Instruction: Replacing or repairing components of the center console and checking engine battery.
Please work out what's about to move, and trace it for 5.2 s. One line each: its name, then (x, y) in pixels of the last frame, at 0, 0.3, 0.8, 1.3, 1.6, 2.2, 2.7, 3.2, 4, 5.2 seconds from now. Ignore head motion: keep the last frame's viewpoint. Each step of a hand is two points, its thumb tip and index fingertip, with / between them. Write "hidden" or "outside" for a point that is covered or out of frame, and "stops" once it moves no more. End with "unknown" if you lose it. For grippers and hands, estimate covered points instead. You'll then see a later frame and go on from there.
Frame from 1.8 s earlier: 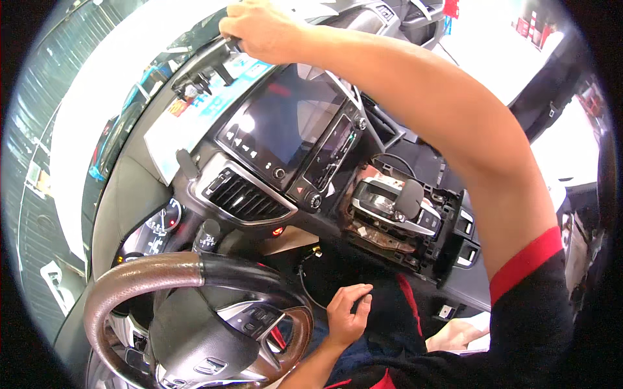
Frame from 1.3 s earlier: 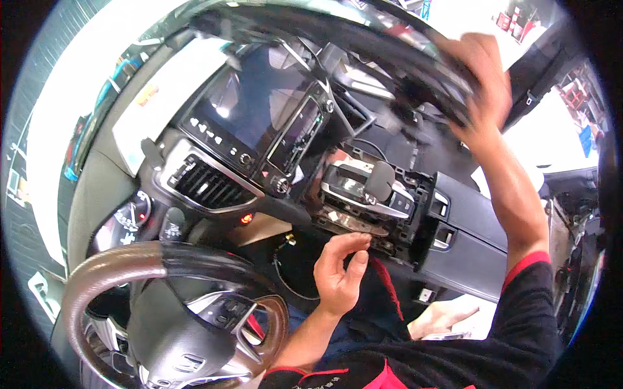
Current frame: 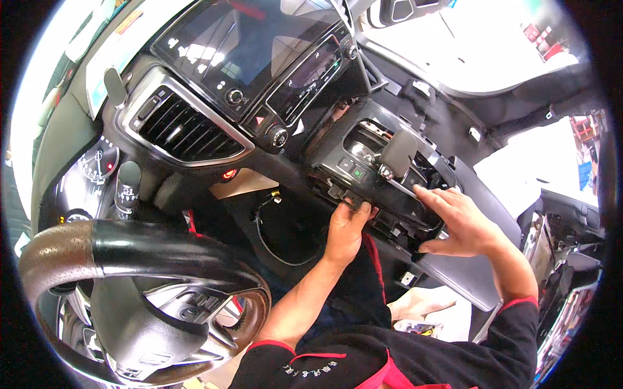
black gear shifter trim panel: (382, 175) (384, 176) (381, 173) (378, 178) (397, 176) (459, 118) (469, 124) (464, 141) (394, 174) (375, 177)
small white wiring connector: hidden hidden hidden hidden (346, 172) (338, 161) (332, 164) (337, 167) (341, 167) hidden
left hand: (369, 202)/(373, 194) (365, 211)/(364, 202) (338, 194)/(336, 177) (337, 183)/(332, 176) (344, 179)/(340, 168) (341, 164)/(337, 156) (332, 168)/(330, 159) (328, 170)/(332, 161) (333, 173)/(336, 163) (333, 177)/(334, 162)
right hand: (428, 247)/(414, 192) (405, 235)/(406, 178) (407, 235)/(411, 179) (411, 238)/(412, 186) (443, 242)/(450, 171) (526, 172)/(498, 125) (539, 177)/(504, 142) (532, 201)/(500, 162) (431, 243)/(437, 184) (372, 238)/(374, 185)

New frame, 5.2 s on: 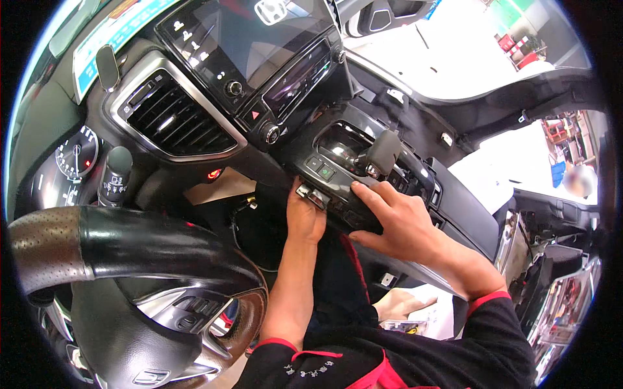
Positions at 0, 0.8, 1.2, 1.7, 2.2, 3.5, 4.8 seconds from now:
left hand: (314, 180)/(314, 165) (309, 178)/(323, 168) (307, 180)/(322, 167) (309, 181)/(325, 169) (307, 180)/(322, 167) (315, 173)/(322, 158) (325, 172)/(325, 160)
right hand: (358, 236)/(359, 184) (359, 239)/(360, 190) (360, 238)/(360, 189) (360, 236)/(361, 188) (362, 237)/(362, 188) (370, 230)/(368, 180) (374, 228)/(372, 175)

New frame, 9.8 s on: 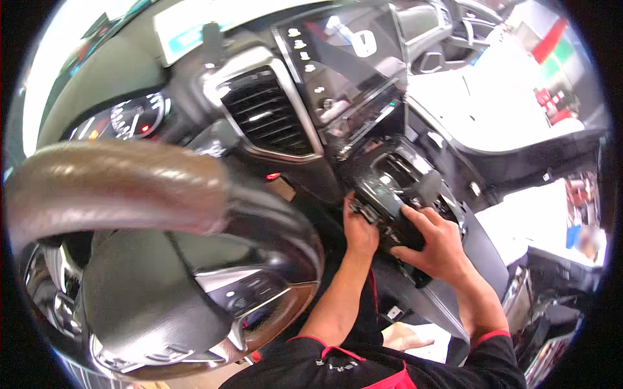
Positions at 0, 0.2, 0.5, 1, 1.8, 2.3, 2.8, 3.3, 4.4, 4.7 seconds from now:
gear shift lever: (424, 190) (424, 190) (424, 190) (424, 190) (428, 192) (383, 163) (396, 158) stops
left hand: (354, 199)/(360, 187) (358, 198)/(366, 188) (365, 206)/(366, 192) (350, 231)/(351, 222) (332, 254)/(334, 248) (336, 256)/(337, 249) (342, 253)/(343, 246) (359, 235)/(342, 216) (350, 260)/(340, 246) (349, 268)/(341, 254)
right hand: (397, 252)/(406, 207) (397, 253)/(408, 208) (396, 257)/(406, 213) (396, 252)/(403, 214) (414, 212)/(425, 182) (374, 171)/(375, 152) (438, 194)/(443, 172) (431, 219)/(443, 188) (427, 206)/(437, 183) (427, 203)/(434, 179)

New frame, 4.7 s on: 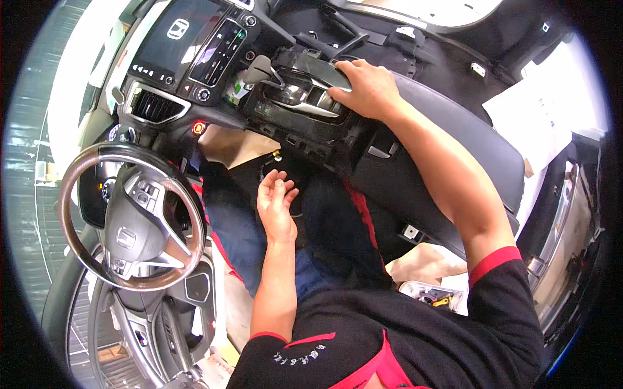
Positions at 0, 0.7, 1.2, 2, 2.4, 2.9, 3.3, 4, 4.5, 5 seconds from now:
left hand: (279, 181)/(276, 171) (206, 218)/(190, 208) (214, 217)/(191, 208) (218, 217)/(188, 204) (211, 217)/(182, 206) (222, 212)/(195, 203) (226, 206)/(196, 197) stops
right hand: (335, 92)/(341, 67) (340, 95)/(343, 68) (343, 95)/(348, 69) (341, 93)/(346, 66) (338, 92)/(341, 65) (347, 92)/(348, 65) (356, 90)/(354, 65) (362, 87)/(358, 63) stops

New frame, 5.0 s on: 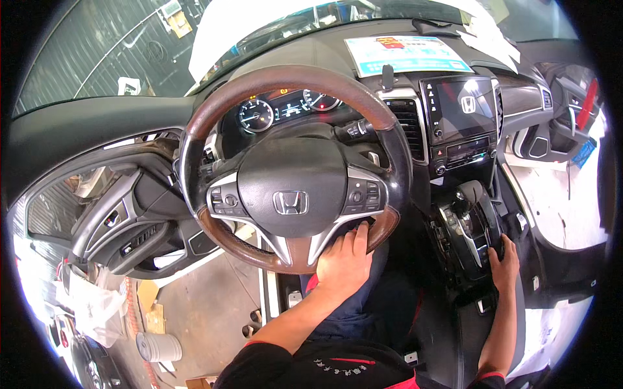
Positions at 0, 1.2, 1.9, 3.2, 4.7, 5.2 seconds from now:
left hand: (370, 252)/(364, 222) (368, 253)/(362, 225) (346, 264)/(335, 253) (365, 298)/(373, 287) (459, 235)/(454, 203) (458, 237)/(454, 205)
right hand: (495, 251)/(505, 235) (494, 252)/(505, 236) (488, 258)/(502, 239) (491, 237)/(503, 226) (476, 221)/(485, 205) (480, 211)/(482, 203)

